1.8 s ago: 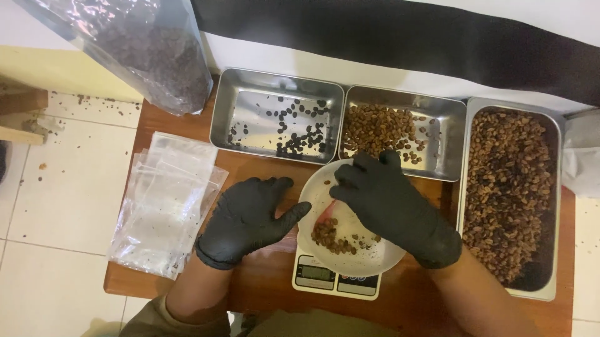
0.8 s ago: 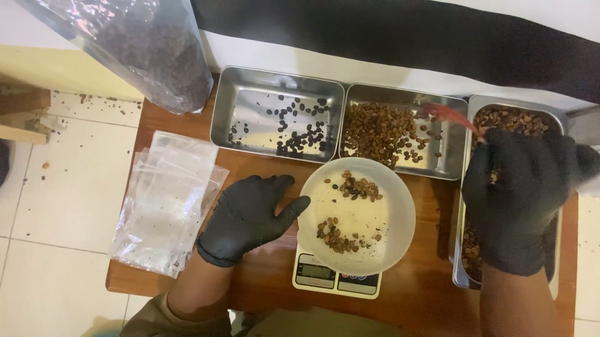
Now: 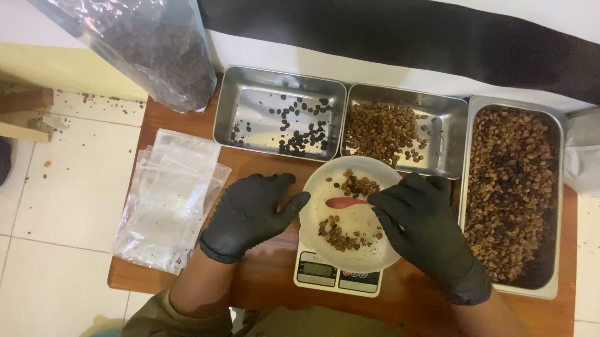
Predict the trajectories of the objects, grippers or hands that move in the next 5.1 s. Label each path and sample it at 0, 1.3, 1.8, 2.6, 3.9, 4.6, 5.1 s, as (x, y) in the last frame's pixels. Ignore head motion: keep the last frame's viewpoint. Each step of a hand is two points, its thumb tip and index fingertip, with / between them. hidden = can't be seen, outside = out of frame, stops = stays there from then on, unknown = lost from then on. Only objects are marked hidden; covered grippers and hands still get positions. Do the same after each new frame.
small red spoon: (352, 201) (371, 240) (382, 213) (409, 167) (379, 187) (369, 195) (386, 195)
left hand: (305, 197)/(287, 196) (299, 182)/(275, 196) (290, 177)/(276, 191) (296, 178)/(291, 180) (288, 175)/(273, 190) (290, 176)/(285, 185) (289, 175)/(276, 189)
right hand: (378, 206)/(372, 204) (388, 229)/(385, 230) (408, 206)/(400, 199) (437, 182)/(441, 169) (402, 198)/(405, 191) (397, 201)/(394, 198) (412, 201)/(413, 198)

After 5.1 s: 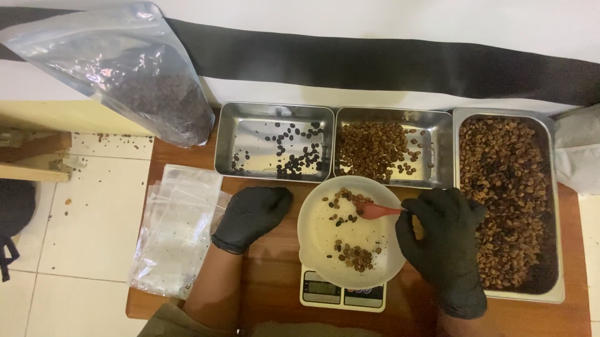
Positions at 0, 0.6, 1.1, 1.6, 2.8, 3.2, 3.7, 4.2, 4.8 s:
small red spoon: (380, 211) (367, 217) (363, 232) (363, 222) (331, 220) (325, 225) (353, 219) (347, 235) (332, 251)
left hand: (287, 198)/(276, 212) (288, 198)/(277, 213) (288, 199)/(288, 204) (288, 200)/(280, 212) (299, 207)/(291, 213) stops
right hand: (405, 214)/(405, 212) (391, 216)/(388, 213) (381, 225)/(379, 219) (386, 217)/(385, 219) (351, 225)/(352, 225) (350, 228)/(350, 231) (377, 223)/(376, 219) (369, 252)/(369, 247) (356, 270)/(354, 269)

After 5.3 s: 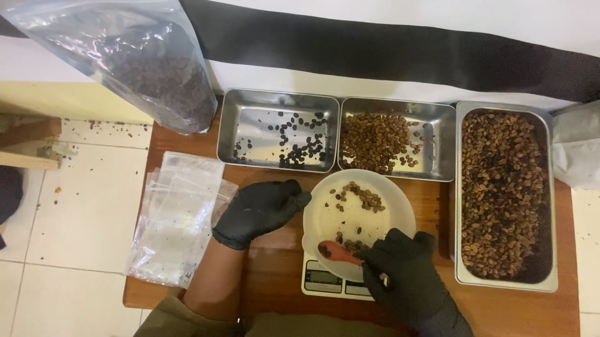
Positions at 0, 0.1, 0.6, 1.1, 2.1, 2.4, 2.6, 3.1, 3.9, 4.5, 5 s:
small red spoon: (341, 254) (343, 254) (354, 217) (355, 214) (343, 213) (349, 221) (338, 228) (328, 234) (354, 210) (339, 214) (343, 221)
right hand: (372, 268)/(368, 271) (371, 264)/(365, 262) (374, 231)/(373, 232) (376, 230)/(379, 244) (363, 231)/(363, 237) (369, 235)/(367, 235) (361, 242)/(363, 246) (352, 248)/(354, 254) (375, 225)/(373, 230) (360, 227)/(358, 230) (365, 235)/(365, 231)

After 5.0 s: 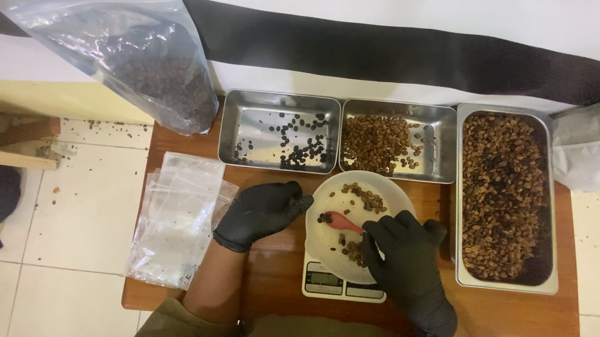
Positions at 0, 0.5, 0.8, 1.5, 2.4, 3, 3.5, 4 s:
small red spoon: (344, 223) (349, 223) (343, 228) (337, 229) (349, 255) (353, 249) (367, 246) (361, 255)
left hand: (309, 200)/(291, 210) (308, 201)/(292, 209) (308, 201)/(291, 209) (309, 200)/(291, 210) (308, 199)/(291, 209) (310, 196)/(305, 175) (351, 260)/(341, 249) (335, 256)/(346, 258)
right hand: (366, 237)/(367, 233) (372, 237)/(369, 234) (366, 240)/(364, 240) (362, 255)/(361, 242) (378, 264)/(373, 260) (378, 251)/(375, 253) (393, 245)/(389, 243) (385, 258)/(381, 255)

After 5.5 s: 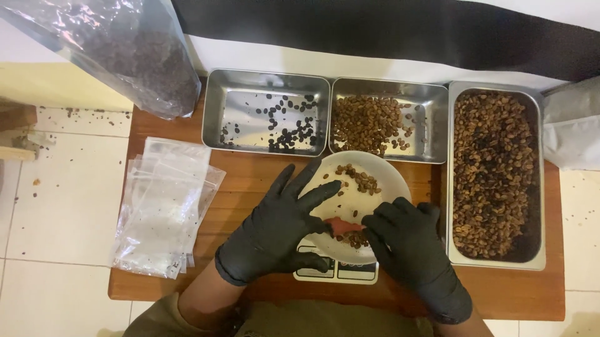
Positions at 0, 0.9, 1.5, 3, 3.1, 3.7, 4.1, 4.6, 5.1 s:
small red spoon: (348, 227) (379, 193) (374, 185) (372, 188) (374, 188) (322, 104) (329, 133) (364, 228) (362, 175)
left hand: (333, 269)/(331, 232) (332, 245)/(332, 180) (345, 192)/(349, 174) (356, 196)/(358, 166) (354, 194)/(353, 162) (261, 189)/(272, 187) (268, 189)/(275, 190) (260, 191)/(271, 187) (262, 189)/(274, 188)
right hand: (368, 229)/(367, 227) (405, 205)/(406, 202) (393, 194)/(397, 194) (394, 198)/(395, 194) (397, 199)/(399, 196) (349, 111)/(352, 110) (349, 136)/(355, 126) (377, 210)/(377, 212) (386, 168)/(386, 167)

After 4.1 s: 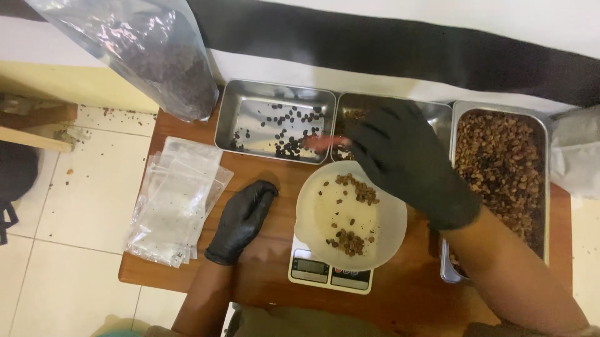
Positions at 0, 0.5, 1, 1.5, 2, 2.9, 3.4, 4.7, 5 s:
small red spoon: (326, 141) (357, 235) (358, 184) (358, 197) (344, 221) (336, 230) (340, 206) (332, 201) (325, 205)
left hand: (269, 191)/(276, 192) (262, 192)/(274, 190) (264, 191)/(276, 191) (264, 191)/(276, 190) (273, 184)/(274, 197) (271, 187)/(270, 198) (280, 200)/(279, 183) (304, 203)/(310, 182) (302, 203)/(310, 180)
right hand: (345, 145)/(352, 137) (371, 219)/(371, 221) (382, 179)/(381, 178) (374, 185)/(375, 183) (352, 206)/(359, 203) (344, 211)/(349, 212) (357, 192)/(362, 195) (351, 190)/(354, 194) (347, 192)/(349, 199)

